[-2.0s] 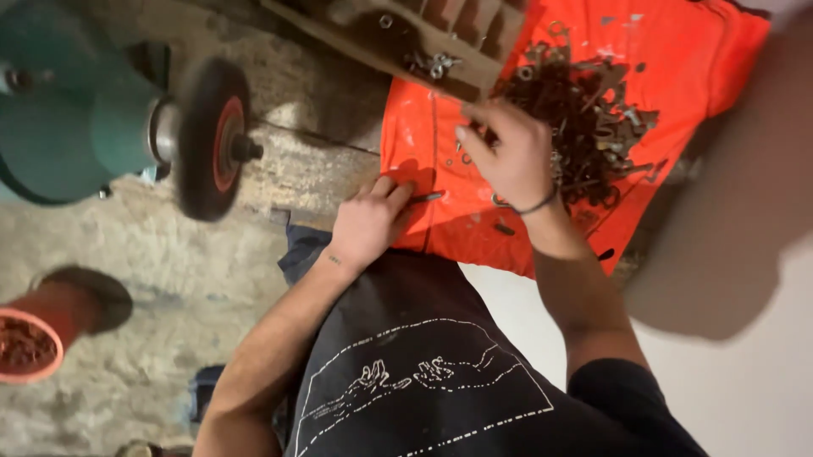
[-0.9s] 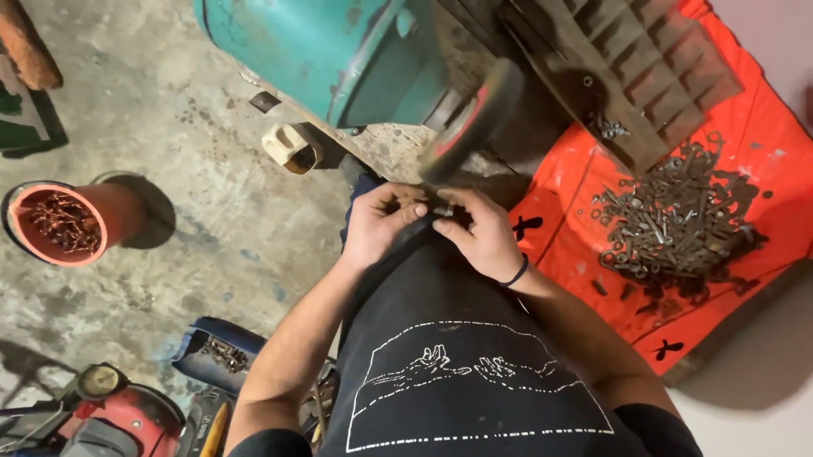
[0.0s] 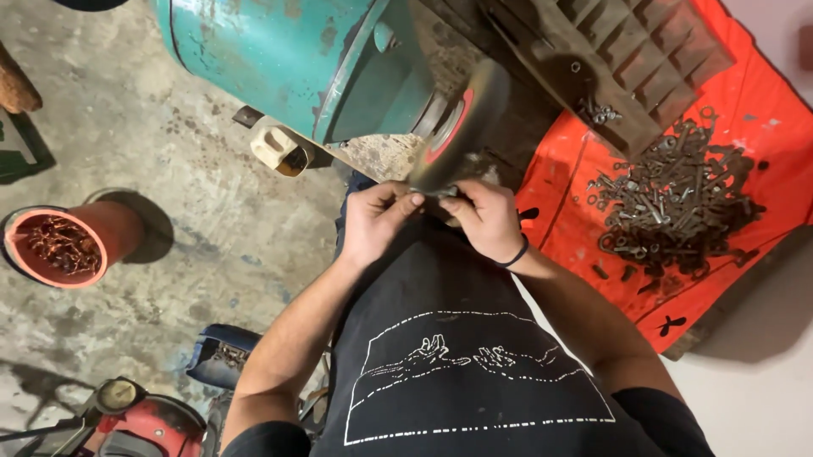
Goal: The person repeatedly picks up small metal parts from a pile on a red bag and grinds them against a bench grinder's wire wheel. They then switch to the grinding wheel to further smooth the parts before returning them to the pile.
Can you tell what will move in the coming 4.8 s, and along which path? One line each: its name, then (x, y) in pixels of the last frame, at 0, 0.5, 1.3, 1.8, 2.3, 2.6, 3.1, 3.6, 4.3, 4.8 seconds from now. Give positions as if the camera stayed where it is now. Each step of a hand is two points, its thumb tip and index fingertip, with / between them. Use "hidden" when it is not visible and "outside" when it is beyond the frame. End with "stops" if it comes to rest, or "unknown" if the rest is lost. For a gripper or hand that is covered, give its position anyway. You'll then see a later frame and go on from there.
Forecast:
metal bolt: (434, 192) (437, 190) (412, 184) (420, 184) (431, 187) (433, 186) (418, 185) (406, 187) (413, 191) (412, 190)
left hand: (419, 197)/(418, 201) (420, 197)/(417, 201) (398, 188)/(397, 188) (404, 187)/(404, 187) (408, 192)/(408, 193) (414, 193)/(411, 194) (401, 188)/(401, 192) (390, 193)/(393, 192) (399, 196)/(401, 196) (397, 197)/(397, 201)
right hand: (445, 199)/(447, 191) (445, 197)/(450, 185) (425, 188)/(433, 177) (429, 186)/(440, 176) (438, 186)/(447, 177) (442, 185)/(454, 179) (426, 187)/(434, 176) (422, 195)/(422, 199) (433, 194)/(433, 190) (433, 193)/(436, 183)

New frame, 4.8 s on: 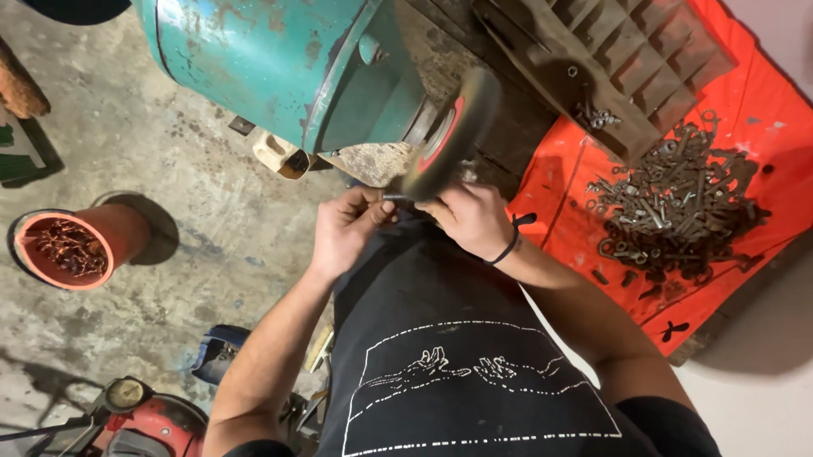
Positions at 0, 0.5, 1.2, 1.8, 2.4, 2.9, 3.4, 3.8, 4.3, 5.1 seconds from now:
metal bolt: (403, 198) (406, 200) (407, 202) (411, 215) (416, 201) (418, 198) (383, 203) (388, 197) (400, 223) (400, 205)
left hand: (388, 205)/(388, 209) (396, 206)/(394, 209) (393, 210)/(390, 205) (395, 224)/(390, 218) (400, 210)/(395, 212) (399, 206)/(398, 204) (381, 209)/(376, 197) (388, 203)/(379, 196) (392, 244)/(389, 225) (387, 209)/(389, 201)
right hand: (424, 201)/(427, 191) (432, 204)/(433, 194) (432, 200)/(439, 192) (422, 223)/(419, 205) (434, 205)/(444, 194) (431, 203)/(437, 193) (382, 222)/(386, 221) (389, 213)/(392, 217) (395, 234)/(408, 239) (404, 214)/(400, 208)

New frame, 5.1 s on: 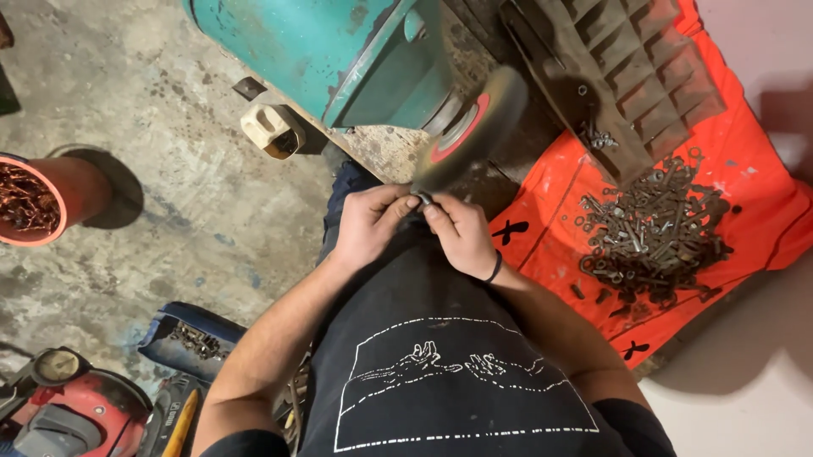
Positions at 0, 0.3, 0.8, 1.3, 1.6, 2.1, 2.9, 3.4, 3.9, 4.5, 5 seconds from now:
left hand: (413, 201)/(414, 193) (417, 204)/(417, 196) (419, 198)/(417, 199) (420, 198)/(418, 204) (421, 200)/(419, 209) (420, 198)/(418, 207) (415, 195)/(411, 205) stops
right hand: (427, 208)/(421, 202) (435, 203)/(431, 194) (436, 204)/(431, 200) (441, 203)/(430, 217) (443, 202)/(433, 217) (442, 200)/(431, 218) (424, 200)/(422, 196) (430, 203)/(433, 225) (435, 195)/(441, 223) (435, 194)/(442, 223) (428, 202)/(429, 212)

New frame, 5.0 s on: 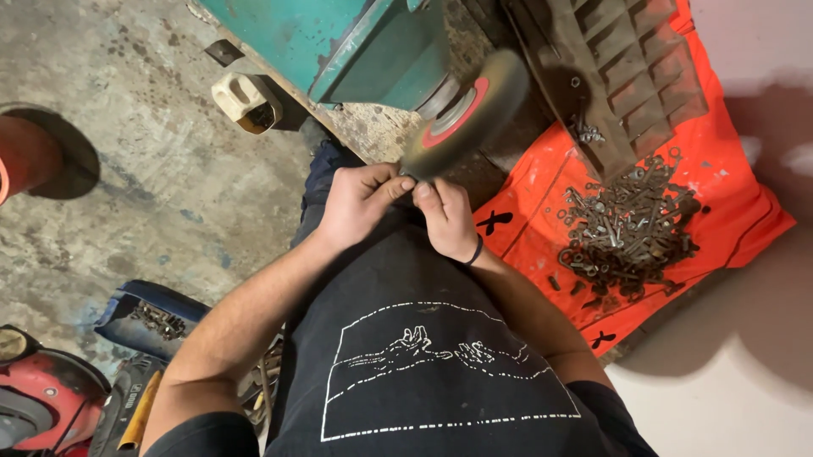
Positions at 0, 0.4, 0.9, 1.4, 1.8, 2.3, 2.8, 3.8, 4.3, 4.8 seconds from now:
metal bolt: (414, 179) (419, 181) (413, 183) (397, 178) (405, 180) (407, 176) (408, 176) (270, 280) (363, 192) (391, 199)
left hand: (410, 181)/(401, 189) (415, 182)/(404, 193) (407, 185)/(393, 192) (398, 187)/(392, 177) (404, 184)/(394, 176) (406, 184)/(399, 171) (401, 189)/(396, 179) (264, 291)/(259, 268) (351, 205)/(364, 187) (377, 205)/(386, 195)
right hand: (422, 187)/(421, 197) (427, 184)/(422, 193) (417, 189)/(418, 188) (387, 201)/(379, 198) (387, 195)/(382, 203) (388, 194)/(384, 199) (389, 195)/(381, 196) (290, 295)/(295, 291) (350, 214)/(341, 203) (380, 228)/(377, 208)

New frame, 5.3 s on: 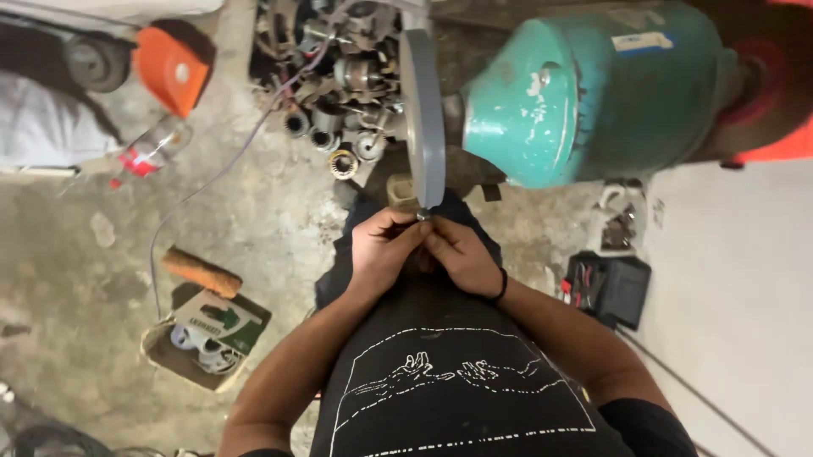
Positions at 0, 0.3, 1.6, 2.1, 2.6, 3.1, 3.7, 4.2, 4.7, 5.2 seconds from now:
metal bolt: (423, 217) (415, 215) (408, 227) (403, 222) (410, 228) (407, 229) (403, 230) (418, 227) (429, 220) (430, 219)
left hand: (423, 227)/(423, 222) (414, 226)/(413, 224) (408, 227)/(407, 230) (403, 229)/(402, 228) (406, 238)/(408, 227) (402, 233)/(408, 228) (400, 232)/(406, 226) (406, 240)/(410, 223) (412, 235)/(414, 223) (413, 235)/(413, 223)
right hand: (425, 237)/(413, 234) (417, 236)/(407, 237) (411, 237)/(400, 243) (408, 239)/(397, 243) (411, 249)/(402, 236) (408, 247)/(400, 244) (405, 250)/(400, 245) (425, 238)/(421, 221) (427, 227)/(426, 212) (428, 225)/(427, 210)

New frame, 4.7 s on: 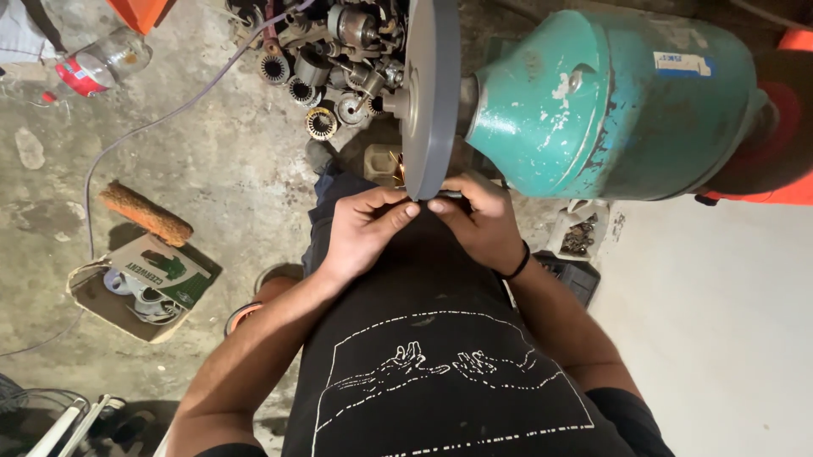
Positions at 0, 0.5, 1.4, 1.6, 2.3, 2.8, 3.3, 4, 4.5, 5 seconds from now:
metal bolt: (434, 197) (436, 196) (432, 204) (432, 205) (435, 207) (425, 213) (425, 217) (434, 211) (444, 202) (442, 204)
left hand: (413, 210)/(416, 197) (414, 211)/(416, 197) (414, 210)/(419, 193) (414, 208)/(418, 192) (413, 212)/(418, 196) (414, 229)/(419, 203) (417, 234)/(422, 205) (421, 227)/(420, 209) (427, 209)/(424, 200) (426, 207)/(423, 203)
right hand: (432, 205)/(433, 188) (433, 203)/(434, 186) (431, 202)/(436, 185) (431, 203)/(437, 186) (435, 205)/(438, 189) (435, 221)/(438, 206) (435, 220)/(439, 213) (444, 218)/(445, 202) (449, 201)/(447, 190) (448, 197)/(446, 192)

